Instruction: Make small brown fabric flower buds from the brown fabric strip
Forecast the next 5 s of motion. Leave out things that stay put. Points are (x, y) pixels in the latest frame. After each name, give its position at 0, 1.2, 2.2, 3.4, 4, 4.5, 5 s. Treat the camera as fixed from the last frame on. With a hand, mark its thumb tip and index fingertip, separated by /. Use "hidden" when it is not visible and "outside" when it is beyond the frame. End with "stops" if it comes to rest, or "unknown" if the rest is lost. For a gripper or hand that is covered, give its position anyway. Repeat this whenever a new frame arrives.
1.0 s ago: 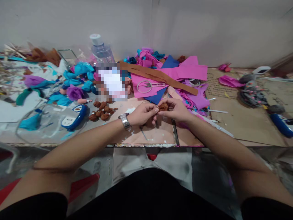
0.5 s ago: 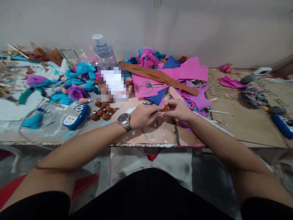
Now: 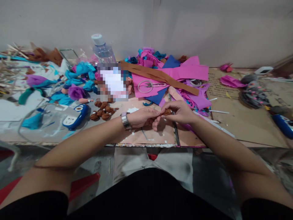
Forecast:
brown fabric flower bud: (168, 112) (165, 109) (165, 109) (165, 107) (167, 108) (167, 110) (166, 107)
left hand: (164, 111)/(158, 121) (161, 111)/(159, 117) (165, 112)/(160, 118) (163, 111)/(159, 116) (164, 110)/(161, 116) (165, 111)/(159, 116) (160, 111)/(159, 112)
right hand: (161, 118)/(160, 114) (160, 114)/(160, 109) (159, 116)/(159, 105) (161, 113)/(161, 98) (162, 115)/(161, 100) (163, 114)/(158, 104) (159, 113)/(160, 101)

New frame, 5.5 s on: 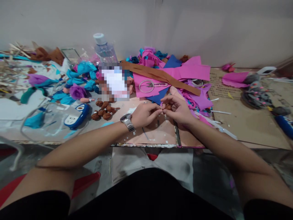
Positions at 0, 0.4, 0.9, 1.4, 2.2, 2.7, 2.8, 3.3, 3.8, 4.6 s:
brown fabric flower bud: (168, 106) (168, 109) (167, 108) (167, 111) (167, 107) (167, 104) (166, 104) (152, 89) (148, 86) (152, 90)
thin white tape roll: (146, 87) (146, 87) (146, 87) (146, 87) (146, 87) (146, 87) (146, 87) (146, 87) (150, 93) (156, 103)
left hand: (164, 110)/(161, 114) (166, 111)/(162, 119) (164, 110)/(158, 117) (165, 111)/(159, 117) (160, 112)/(157, 113) (154, 110)/(157, 108) (154, 109)/(155, 108) (159, 98)/(155, 102) (154, 93)/(152, 96) (157, 99)/(157, 100)
right hand: (161, 112)/(161, 101) (161, 114)/(161, 104) (161, 113)/(160, 102) (161, 115)/(160, 106) (160, 112)/(162, 102) (160, 108)/(163, 99) (158, 108)/(162, 99) (157, 95)/(154, 93) (152, 95)/(152, 96) (158, 107)/(156, 106)

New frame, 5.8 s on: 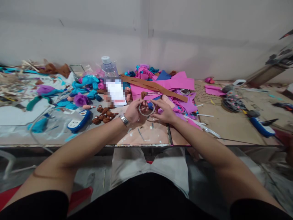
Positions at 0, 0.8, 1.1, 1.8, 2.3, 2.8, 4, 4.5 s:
brown fabric flower bud: (144, 95) (146, 96) (147, 96) (150, 101) (150, 101) (151, 101) (151, 102) (149, 99)
thin white tape roll: (147, 108) (147, 108) (147, 109) (148, 112) (151, 112) (152, 114) (152, 113) (151, 111)
left hand: (145, 99)/(143, 104) (148, 102)/(145, 105) (149, 102)/(147, 105) (149, 106)/(146, 111) (150, 106)/(147, 110) (150, 107)/(148, 111) (151, 108)/(149, 111) (149, 105)/(148, 108)
right hand: (150, 117)/(149, 100) (150, 117)/(149, 101) (151, 111)/(149, 100) (155, 104)/(153, 106) (153, 114)/(152, 109) (154, 116)/(154, 112) (152, 114)/(157, 113) (152, 110)/(153, 108)

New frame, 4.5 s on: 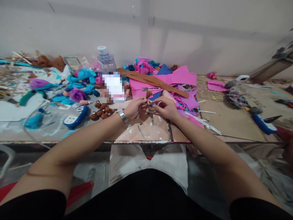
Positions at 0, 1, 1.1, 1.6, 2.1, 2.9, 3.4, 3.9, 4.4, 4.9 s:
brown fabric flower bud: (149, 94) (149, 94) (149, 95) (149, 95) (155, 104) (153, 99) (154, 99) (152, 98) (146, 92) (146, 92)
thin white tape roll: (151, 108) (147, 107) (147, 107) (148, 108) hidden hidden hidden (156, 101) (149, 98) (149, 98)
small metal thread snips: (151, 89) (151, 89) (151, 89) (151, 89) (151, 89) (151, 89) (151, 89) (151, 89) (156, 90) (160, 91)
left hand: (149, 100)/(148, 103) (149, 100)/(149, 103) (150, 101)/(150, 103) (149, 101)/(150, 104) (153, 108)/(152, 110) (153, 105)/(151, 108) (153, 104)/(152, 107) (151, 103)/(153, 103) (148, 98)/(148, 101) (148, 99)/(148, 101)
right hand: (152, 105)/(153, 104) (151, 108)/(151, 99) (151, 109)/(151, 101) (153, 107)/(153, 106) (154, 102)/(156, 101) (153, 105)/(154, 105) (154, 103)/(156, 104) (154, 90)/(149, 87) (157, 93)/(154, 92) (160, 93)/(160, 92)

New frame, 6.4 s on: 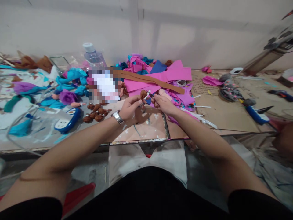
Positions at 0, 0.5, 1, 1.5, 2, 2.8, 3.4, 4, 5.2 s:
brown fabric flower bud: (143, 94) (144, 94) (144, 95) (137, 89) (139, 91) (138, 88) (138, 86) (152, 96) (151, 99)
small metal thread snips: (152, 96) (152, 97) (152, 98) (155, 93) (153, 99) (146, 104) hidden hidden hidden
left hand: (144, 100)/(145, 104) (144, 100)/(146, 104) (145, 100)/(146, 104) (139, 95)/(140, 99) (140, 96)/(142, 100) (139, 93)/(141, 98) (138, 93)/(142, 95) (148, 102)/(146, 108) (148, 102)/(148, 107)
right hand: (151, 91)/(153, 103) (150, 92)/(153, 103) (150, 93)/(154, 104) (151, 95)/(152, 99) (152, 101)/(146, 92) (147, 106)/(144, 105) (147, 105)/(146, 105) (147, 100)/(152, 84) (145, 104)/(149, 88)

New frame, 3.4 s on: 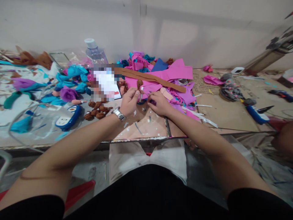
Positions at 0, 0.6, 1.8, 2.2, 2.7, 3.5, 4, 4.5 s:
brown fabric flower bud: (140, 84) (153, 94) (153, 97) (153, 97) (146, 90) (147, 92) (148, 96) (149, 96)
left hand: (141, 90)/(144, 94) (149, 100)/(147, 106) (150, 101)/(149, 106) (152, 102)/(150, 104) (149, 97)/(147, 99) (150, 99)/(148, 103) (151, 103)/(148, 104) (153, 103)/(148, 105)
right hand: (148, 103)/(148, 103) (149, 98)/(154, 82) (147, 102)/(151, 86) (147, 102)/(152, 86) (153, 93)/(154, 90) (151, 98)/(154, 91) (149, 99)/(152, 90) (148, 101)/(152, 90)

